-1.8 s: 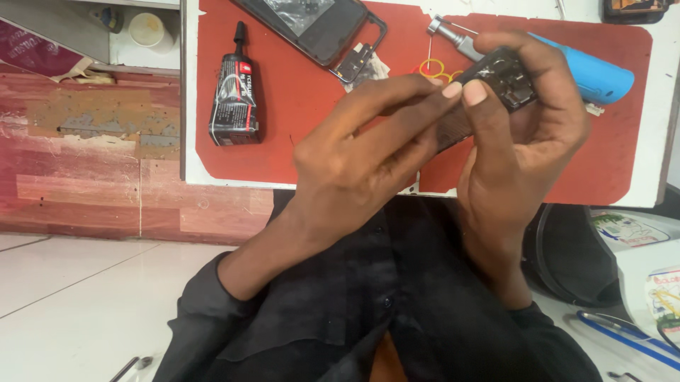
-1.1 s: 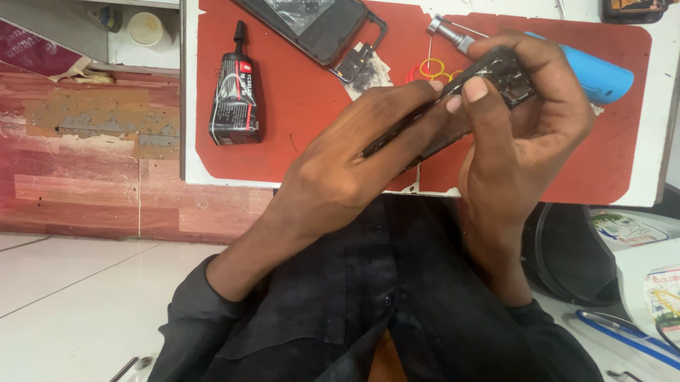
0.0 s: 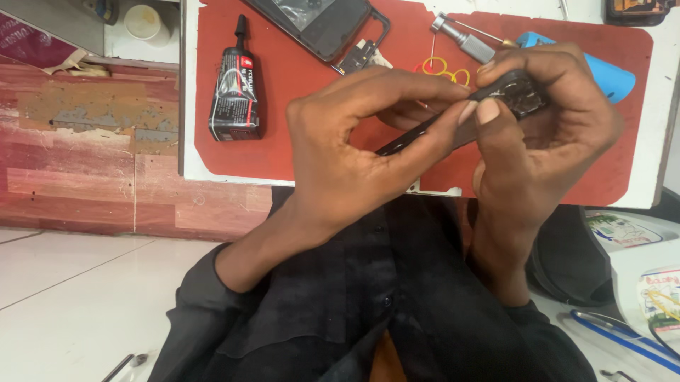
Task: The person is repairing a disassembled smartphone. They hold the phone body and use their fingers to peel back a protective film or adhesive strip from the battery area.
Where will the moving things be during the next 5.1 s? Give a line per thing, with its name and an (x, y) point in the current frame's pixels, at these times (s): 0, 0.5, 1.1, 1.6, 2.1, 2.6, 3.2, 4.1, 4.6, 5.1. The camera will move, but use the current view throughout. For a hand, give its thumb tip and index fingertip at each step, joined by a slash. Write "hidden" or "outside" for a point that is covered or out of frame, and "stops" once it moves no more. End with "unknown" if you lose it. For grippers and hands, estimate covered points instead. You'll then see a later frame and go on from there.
opened smartphone body with exposed battery: (459, 125) (452, 116) (430, 100) (431, 98) (431, 99) (430, 101) (427, 98) stops
left hand: (460, 112)/(452, 92) (461, 93)/(446, 78) (428, 50)/(423, 48) (433, 58)/(418, 49) (430, 54)/(413, 49) (435, 58)/(417, 57) (430, 55)/(411, 53) (425, 54)/(416, 58) (427, 49)/(412, 59) (423, 56)/(399, 63)
right hand: (484, 98)/(488, 87) (471, 77)/(481, 60) (446, 44)/(446, 30) (444, 44)/(449, 23) (447, 47)/(453, 12) (443, 47)/(447, 36) (442, 54)/(459, 11) (434, 53)/(451, 23) (434, 59)/(455, 20) (429, 58)/(457, 19)

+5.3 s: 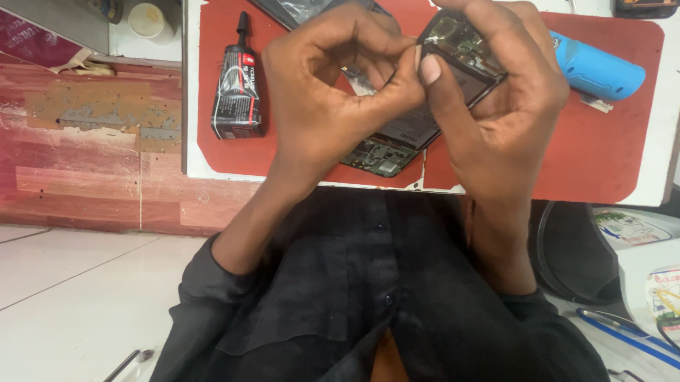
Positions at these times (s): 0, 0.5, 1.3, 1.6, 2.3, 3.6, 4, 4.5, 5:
opened smartphone body with exposed battery: (423, 92) (428, 92) (430, 91) (434, 90) stops
left hand: (423, 59)/(397, 59) (419, 55)/(394, 58) (409, 65)/(407, 42) (409, 75)/(411, 39) (391, 91)/(387, 83) (358, 121)/(359, 105) (348, 103)/(343, 83) (359, 112)/(346, 103) (436, 68)/(426, 44)
right hand: (427, 56)/(451, 20) (444, 50)/(457, 18) (445, 38)/(459, 10) (446, 37)/(461, 3) (448, 36)/(463, 0) (453, 33)/(460, 12) (457, 33)/(457, 28) (457, 34)/(458, 30) (456, 31)/(457, 23)

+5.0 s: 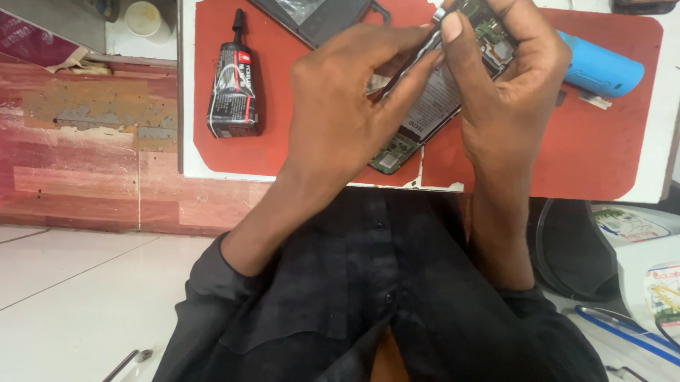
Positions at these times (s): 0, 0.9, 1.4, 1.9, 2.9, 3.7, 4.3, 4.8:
left hand: (433, 56)/(422, 30) (429, 57)/(413, 55) (418, 56)/(408, 55) (404, 57)/(386, 59) (407, 47)/(406, 47) (413, 46)/(394, 46) (416, 39)/(386, 55) (423, 35)/(389, 58)
right hand: (453, 17)/(454, 9) (444, 21)/(450, 18) (441, 27)/(452, 9) (435, 27)/(449, 0) (436, 22)/outside (428, 42)/(455, 1) (424, 45)/(454, 1) (427, 48)/outside

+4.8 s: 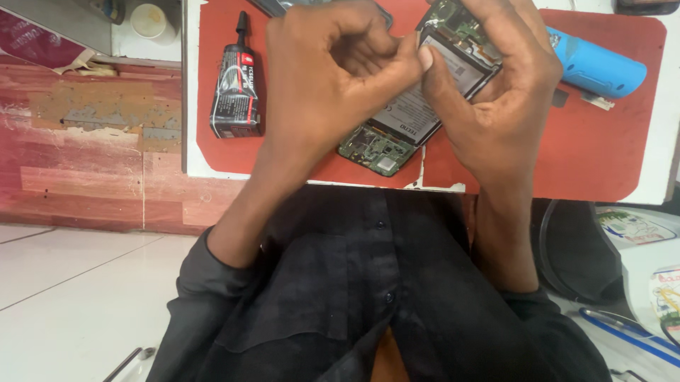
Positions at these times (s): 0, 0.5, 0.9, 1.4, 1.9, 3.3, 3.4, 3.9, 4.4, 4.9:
left hand: (421, 37)/(387, 59) (422, 36)/(385, 66) (419, 35)/(386, 63) (412, 32)/(422, 21) (414, 38)/(414, 31) (394, 58)/(404, 38) (394, 59)/(402, 37) (398, 69)/(405, 27) (389, 95)/(397, 25) (370, 99)/(366, 82)
right hand: (425, 50)/(452, 1) (428, 50)/(452, 2) (421, 48)/(450, 3) (419, 49)/(448, 4) (468, 22)/(449, 8) (467, 10)/(449, 16) (468, 11)/(450, 15) (466, 13)/(453, 10) (469, 11)/(455, 19) (457, 32)/outside

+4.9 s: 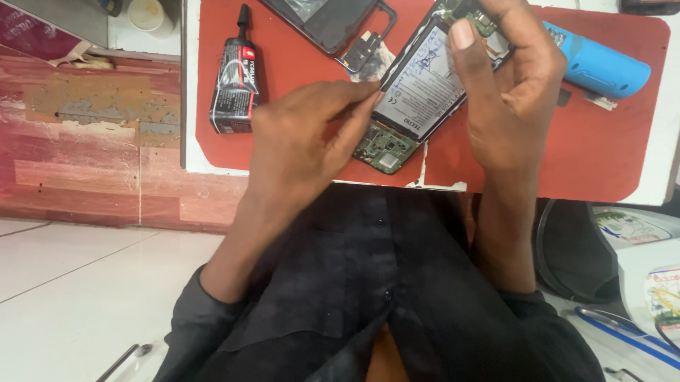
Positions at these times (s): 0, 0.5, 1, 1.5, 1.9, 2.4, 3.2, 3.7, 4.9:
left hand: (372, 98)/(368, 81) (373, 100)/(365, 98) (360, 123)/(358, 112) (374, 96)/(369, 81) (391, 79)/(382, 78) (386, 96)/(372, 78) (372, 85)/(370, 71) (382, 89)/(381, 70) (400, 74)/(396, 67)
right hand: (462, 31)/outside (447, 32)/outside (451, 33)/outside (438, 42)/outside (432, 42)/outside (432, 43)/outside (419, 50)/outside (412, 61)/(465, 4) (414, 64)/(468, 10)

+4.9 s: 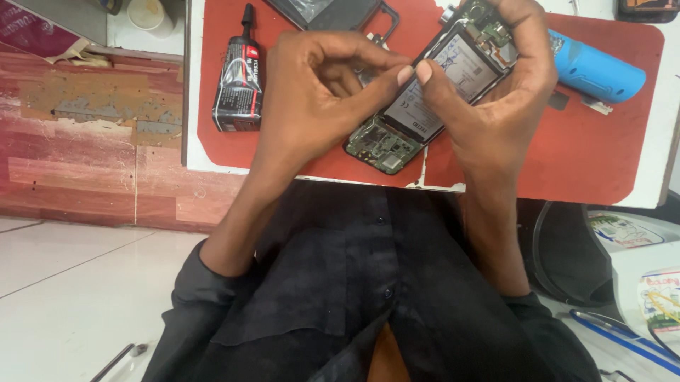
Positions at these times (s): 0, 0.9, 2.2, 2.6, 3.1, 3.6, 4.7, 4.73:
left hand: (404, 72)/(400, 65) (399, 73)/(383, 73) (399, 63)/(384, 74) (393, 71)/(386, 72) (392, 76)/(384, 80) (394, 78)/(378, 85) (388, 80)/(380, 79) (388, 81)/(380, 79)

